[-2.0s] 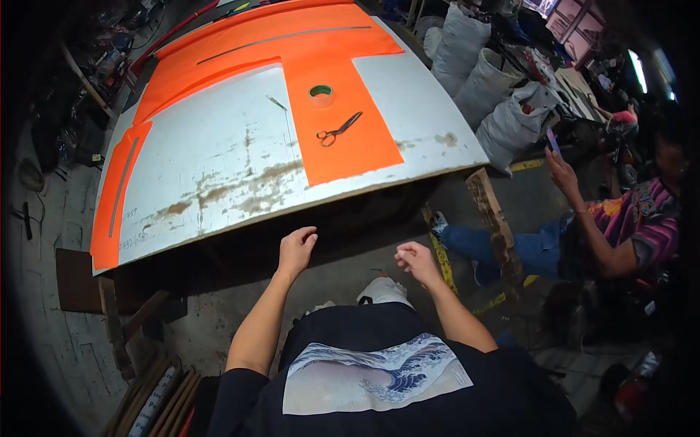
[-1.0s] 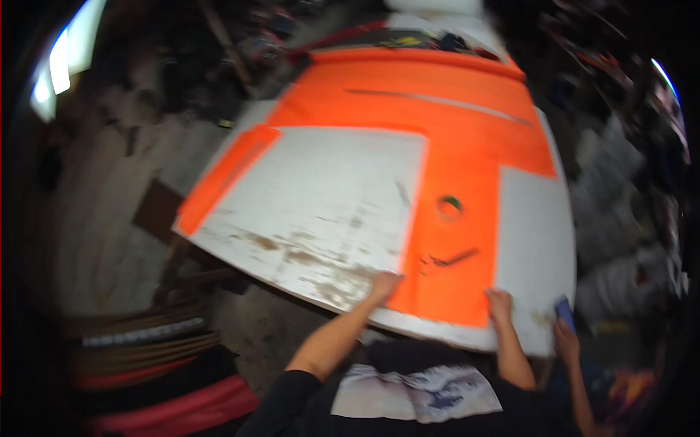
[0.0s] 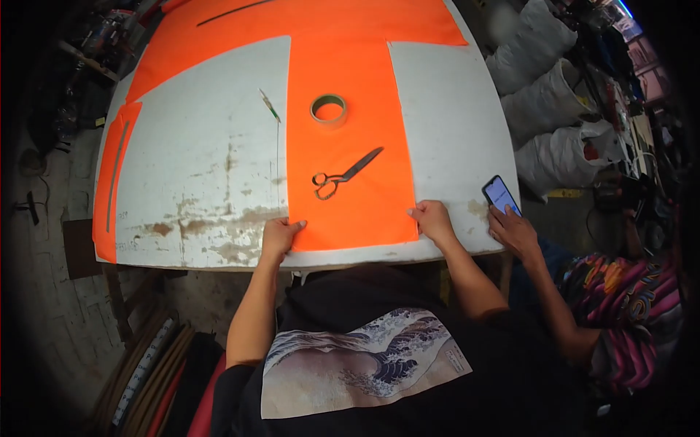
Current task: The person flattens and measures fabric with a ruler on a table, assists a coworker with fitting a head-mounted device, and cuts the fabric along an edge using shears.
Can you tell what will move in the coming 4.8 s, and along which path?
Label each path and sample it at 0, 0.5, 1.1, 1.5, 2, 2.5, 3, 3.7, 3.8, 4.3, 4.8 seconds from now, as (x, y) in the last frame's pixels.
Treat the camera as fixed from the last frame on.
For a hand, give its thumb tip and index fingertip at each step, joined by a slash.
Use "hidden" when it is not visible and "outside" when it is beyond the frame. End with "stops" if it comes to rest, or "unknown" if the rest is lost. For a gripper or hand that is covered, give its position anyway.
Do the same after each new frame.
large T-shaped orange fabric sheet: (337, 33) (339, 63) (352, 57) (368, 45) (342, 60) (322, 60) (321, 62) (311, 36) (315, 29) (325, 17) (325, 17)
left hand: (304, 221)/(303, 226) (296, 228)/(294, 236) (295, 230)/(294, 238) (297, 237)/(297, 242) (298, 241)/(296, 246) (299, 241)/(297, 245) (287, 234)/(290, 246) (352, 228)/(349, 208) (333, 225)/(328, 208) (315, 255)/(310, 239) (314, 263)/(307, 247)
right hand: (408, 209)/(414, 220) (407, 218)/(415, 231) (420, 226)/(422, 217) (418, 225)/(420, 217) (410, 217)/(414, 220) (412, 218)/(420, 224) (410, 219)/(420, 214) (390, 230)/(391, 213) (392, 232)/(393, 217) (381, 215)/(384, 203) (358, 224)/(360, 212)

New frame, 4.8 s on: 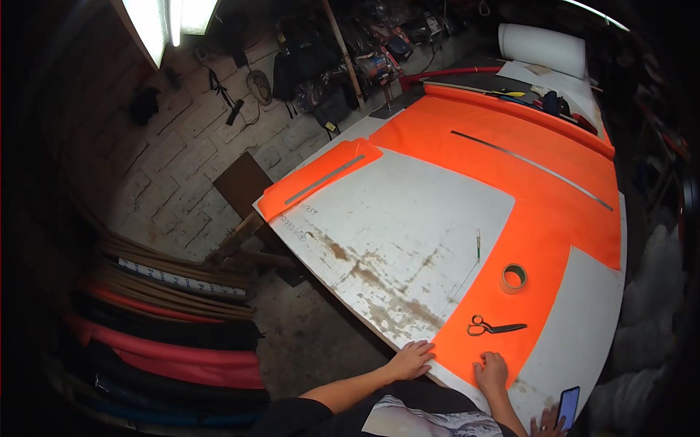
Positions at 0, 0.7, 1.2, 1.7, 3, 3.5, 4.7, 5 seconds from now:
rounded rectangular orange fabric piece: (317, 177) (317, 177) (317, 177) (317, 177) (320, 197) (325, 197) (323, 191) (328, 194)
short wide metal ruler: (325, 179) (325, 179) (325, 179) (325, 179) (328, 191) (331, 210) (346, 187) (337, 194)
left hand: (426, 367)/(433, 355) (362, 352)/(364, 342) (290, 362)/(289, 359) (268, 335)/(269, 335) (276, 205)/(275, 200) (281, 198)/(280, 188) (279, 207)/(283, 195) (279, 195)/(280, 188)
right hand: (476, 364)/(483, 358) (418, 357)/(425, 353) (338, 343)/(344, 337) (310, 244)/(314, 240) (304, 213)/(313, 210) (312, 231)/(318, 237) (338, 208)/(343, 216) (328, 221)/(338, 228)

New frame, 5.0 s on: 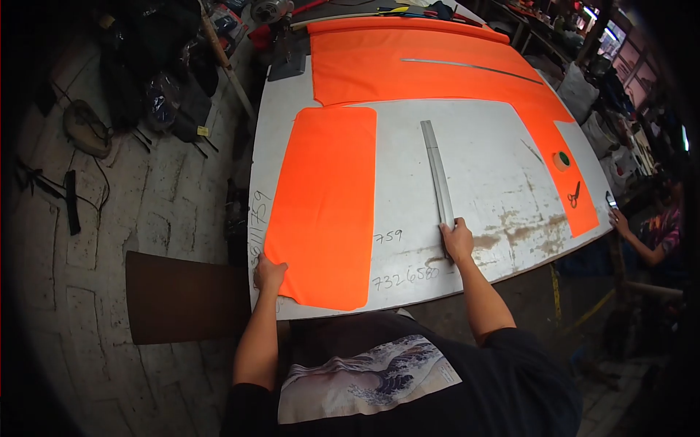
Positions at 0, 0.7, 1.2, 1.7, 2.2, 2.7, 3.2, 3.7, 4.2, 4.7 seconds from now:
rounded rectangular orange fabric piece: (326, 205) (336, 211) (335, 212) (334, 213) (330, 220) (296, 211) (294, 216) (296, 217) (301, 220) (304, 218)
short wide metal ruler: (440, 184) (366, 187) (325, 207) stops
left hand: (286, 266)/(268, 255) (295, 264)/(289, 268) (292, 263)/(288, 274) (290, 265)/(286, 276) (289, 278)/(287, 287) (263, 267)/(262, 274) (261, 269)/(260, 280) (262, 275)/(261, 281) (262, 279)/(263, 282) (290, 382)/(280, 363)
right hand: (442, 225)/(455, 223) (375, 250)/(394, 235) (382, 253)/(397, 240) (378, 259)/(388, 265) (380, 267)/(387, 272) (346, 247)/(355, 248) (346, 249)/(353, 253) (349, 256)/(356, 261) (351, 266)/(361, 269) (364, 257)/(374, 263)

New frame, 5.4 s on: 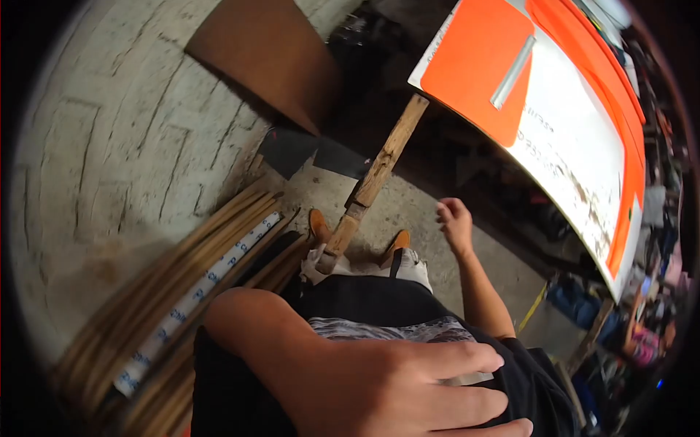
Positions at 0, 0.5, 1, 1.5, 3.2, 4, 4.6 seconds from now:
right hand: (441, 202)/(441, 203) (345, 217)/(385, 180) (344, 216)/(390, 189) unknown

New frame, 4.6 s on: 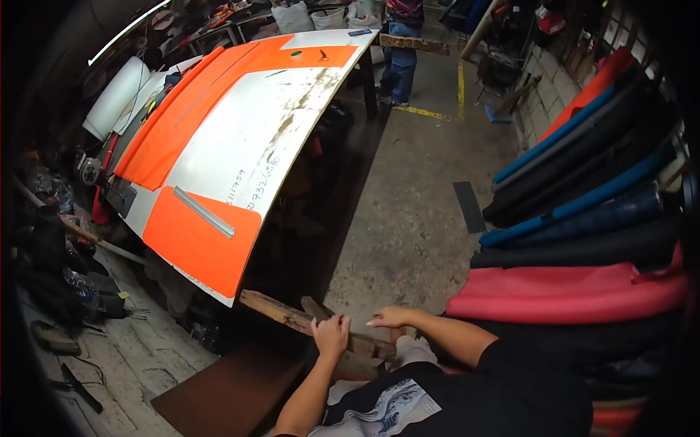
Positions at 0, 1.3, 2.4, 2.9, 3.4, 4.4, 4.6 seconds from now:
black metal shears: (323, 55) (323, 55) (323, 55) (323, 55) (324, 50) (337, 35) (337, 35)
left hand: (350, 321)/(342, 318) (374, 322)/(370, 329) (354, 66)/(347, 65) (342, 68)/(332, 65) (342, 64)/(332, 63) outside outside
right hand: (370, 327)/(378, 316) (479, 196)/(481, 196) (397, 84)/(397, 85) (334, 55)/(327, 53) (333, 58)/(328, 56) outside outside

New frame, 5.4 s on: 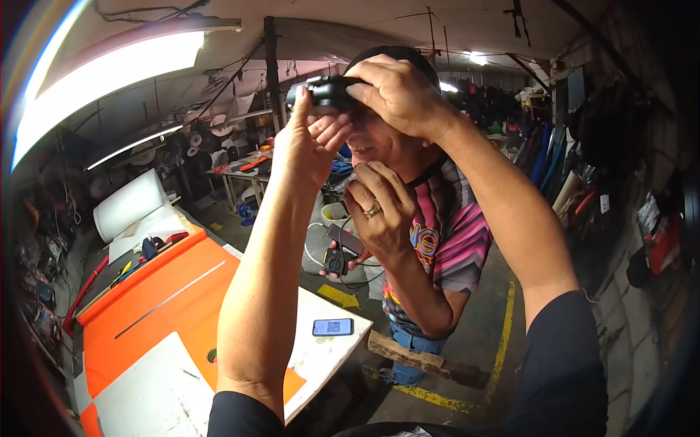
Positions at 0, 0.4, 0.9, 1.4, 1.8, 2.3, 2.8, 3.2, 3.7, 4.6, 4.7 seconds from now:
black head-mounted camera device: (326, 94) (322, 73) (330, 66) (343, 70) (340, 70) (331, 86) (327, 94) (328, 102) (318, 94) (309, 103) (309, 102)
left hand: (302, 89)/(322, 111) (318, 104)/(286, 74) (330, 80)/(310, 49) (346, 86)/(325, 57) (337, 85)/(326, 55) (319, 99)/(340, 101) (334, 98)/(348, 109) (338, 107)/(354, 117) (309, 99)/(326, 111) (321, 115)/(322, 106) (321, 106)/(317, 101)
right hand: (350, 87)/(351, 74) (353, 59)/(358, 59) (355, 71)/(318, 43) (361, 73)/(328, 46) (356, 71)/(328, 47) (340, 88)/(329, 69) (333, 87)/(332, 76) (352, 99)/(333, 83) (358, 88)/(356, 82) (333, 100)/(332, 100) (331, 100)/(330, 102)

